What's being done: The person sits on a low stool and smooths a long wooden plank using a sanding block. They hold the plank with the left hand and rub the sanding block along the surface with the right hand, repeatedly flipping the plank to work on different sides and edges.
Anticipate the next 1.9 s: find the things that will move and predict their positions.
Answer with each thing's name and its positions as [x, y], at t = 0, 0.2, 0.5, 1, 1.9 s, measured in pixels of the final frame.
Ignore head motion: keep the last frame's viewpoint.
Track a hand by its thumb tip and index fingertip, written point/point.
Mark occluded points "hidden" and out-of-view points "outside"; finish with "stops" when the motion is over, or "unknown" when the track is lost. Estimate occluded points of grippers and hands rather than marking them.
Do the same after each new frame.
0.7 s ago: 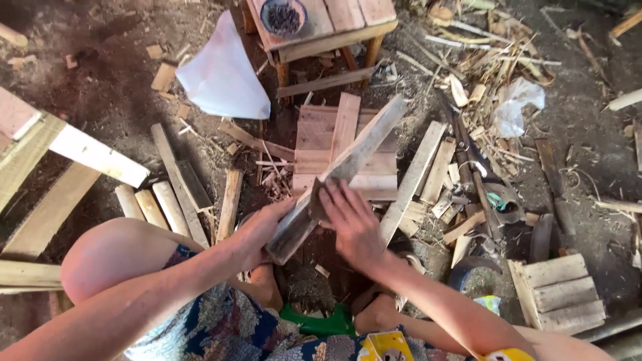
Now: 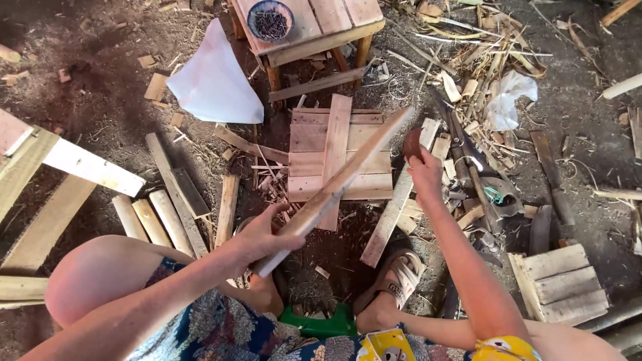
long wooden plank: [338, 185] [340, 189] [338, 189] [320, 161] [330, 149]
dark brown sanding block: [412, 145] [411, 146] [401, 163] [424, 183] [416, 202]
left hand: [310, 244]/[290, 212] [303, 257]/[292, 213] [289, 255]/[287, 212] [298, 237]/[283, 204] [320, 210]/[301, 180]
right hand: [412, 160]/[411, 147] [410, 161]/[408, 145] [411, 164]/[389, 154] [420, 188]/[419, 186] [419, 204]/[410, 207]

